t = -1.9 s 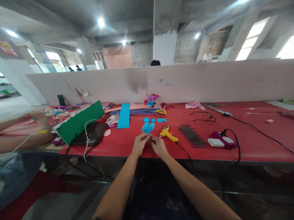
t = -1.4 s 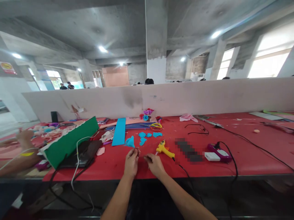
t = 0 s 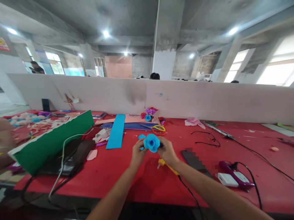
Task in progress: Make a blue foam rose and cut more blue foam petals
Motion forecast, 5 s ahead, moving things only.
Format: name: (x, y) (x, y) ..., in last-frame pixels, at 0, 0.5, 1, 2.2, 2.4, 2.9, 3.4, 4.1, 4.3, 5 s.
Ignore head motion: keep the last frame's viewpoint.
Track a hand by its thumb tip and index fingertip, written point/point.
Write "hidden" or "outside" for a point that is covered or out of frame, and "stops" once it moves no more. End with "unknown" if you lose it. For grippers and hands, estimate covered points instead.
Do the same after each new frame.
blue foam rose: (152, 143) (160, 115) (155, 117) stops
left hand: (150, 145)/(150, 144) (138, 132)/(138, 131) (138, 133)/(139, 132) (138, 134)/(138, 134) (138, 133)/(138, 134) (136, 131)/(136, 137) (134, 133)/(135, 133) (136, 133)/(136, 134) stops
right hand: (155, 144)/(154, 145) (159, 118)/(158, 119) (156, 119)/(154, 119) (159, 118)/(156, 118) (161, 117)/(159, 118) (160, 124)/(161, 126) (150, 125)/(151, 122) (150, 120)/(151, 123) (156, 117)/(156, 119) (155, 114)/(156, 114)

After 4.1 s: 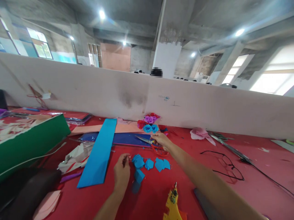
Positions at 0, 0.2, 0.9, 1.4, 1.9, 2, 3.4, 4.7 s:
right hand: (150, 135)/(150, 138) (159, 130)/(158, 133) (156, 123)/(156, 123) (152, 124)/(152, 124) stops

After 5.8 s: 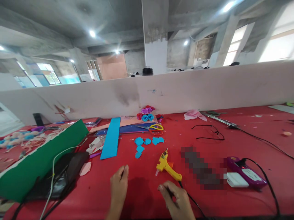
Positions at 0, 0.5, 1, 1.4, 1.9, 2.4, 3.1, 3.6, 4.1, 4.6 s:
long blue foam strip: (112, 137) (112, 137) (112, 137) (112, 137) (112, 137) (112, 137) (113, 135) (114, 136) (117, 143) (118, 152)
yellow hot glue gun: (165, 166) (165, 166) (165, 166) (165, 166) (165, 166) (168, 162) (165, 157) stops
black smartphone: (201, 168) (201, 168) (195, 163) (197, 163) (189, 151) (185, 152) stops
right hand: (160, 185)/(162, 199) (192, 194)/(186, 185) (195, 171)/(199, 156) (193, 165)/(199, 151) (184, 154)/(188, 144) (173, 164)/(171, 158) (143, 174)/(137, 169) (125, 176)/(120, 172) (119, 152)/(120, 150) (120, 163)/(119, 160)

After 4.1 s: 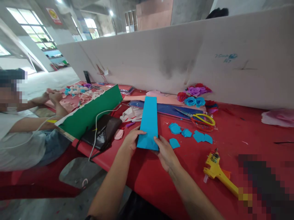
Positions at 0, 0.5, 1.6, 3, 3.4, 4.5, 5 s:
long blue foam strip: (149, 122) (149, 132) (155, 126) stops
pink petal template: (119, 134) (119, 134) (119, 134) (146, 145) (148, 145) (150, 152) (150, 153)
left hand: (148, 133)/(148, 126) (151, 122)/(153, 120) (123, 138)/(124, 133) (142, 149)/(139, 149) (147, 150)/(144, 151) (138, 136)/(152, 141) (138, 136)/(152, 141)
right hand: (153, 137)/(153, 132) (152, 148)/(150, 142) (154, 145)/(156, 139) (153, 147)/(156, 141) (154, 144)/(157, 141) (152, 150)/(153, 150) (149, 147)/(151, 150)

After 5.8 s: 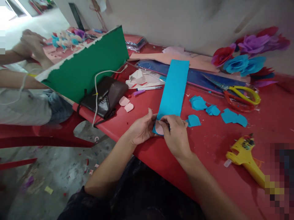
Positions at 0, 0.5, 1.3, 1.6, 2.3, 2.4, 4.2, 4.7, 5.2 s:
long blue foam strip: (174, 94) (174, 93) (177, 94) (176, 98) (180, 100) (179, 101) (176, 101) (180, 100) (185, 101)
pink petal template: (159, 128) (159, 127) (160, 127) (162, 127) (168, 130) (166, 131) (161, 126) (170, 127) (175, 128)
scissors with yellow and red handles: (233, 92) (233, 92) (233, 92) (233, 92) (233, 92) (233, 92) (237, 83) (217, 126) (189, 184)
left hand: (151, 108)/(167, 116) (153, 108)/(166, 116) (164, 127)/(169, 116) (162, 127)/(168, 117) (168, 131)/(171, 122) (167, 130)/(171, 121) (164, 127)/(163, 123) (170, 128)/(168, 125) (176, 129)/(173, 124)
right hand: (161, 121)/(160, 122) (163, 121)/(160, 122) (164, 120)/(163, 121) (181, 125)/(187, 119) (174, 135)/(186, 119) (172, 136)/(178, 121) (248, 91)/(253, 74) unknown

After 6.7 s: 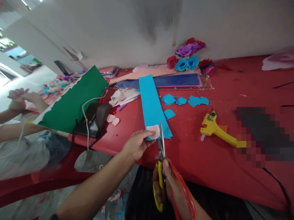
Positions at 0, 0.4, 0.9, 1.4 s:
right hand: (161, 160)/(150, 167) (167, 159)/(155, 173) (168, 161)/(156, 177) (167, 160)/(157, 173)

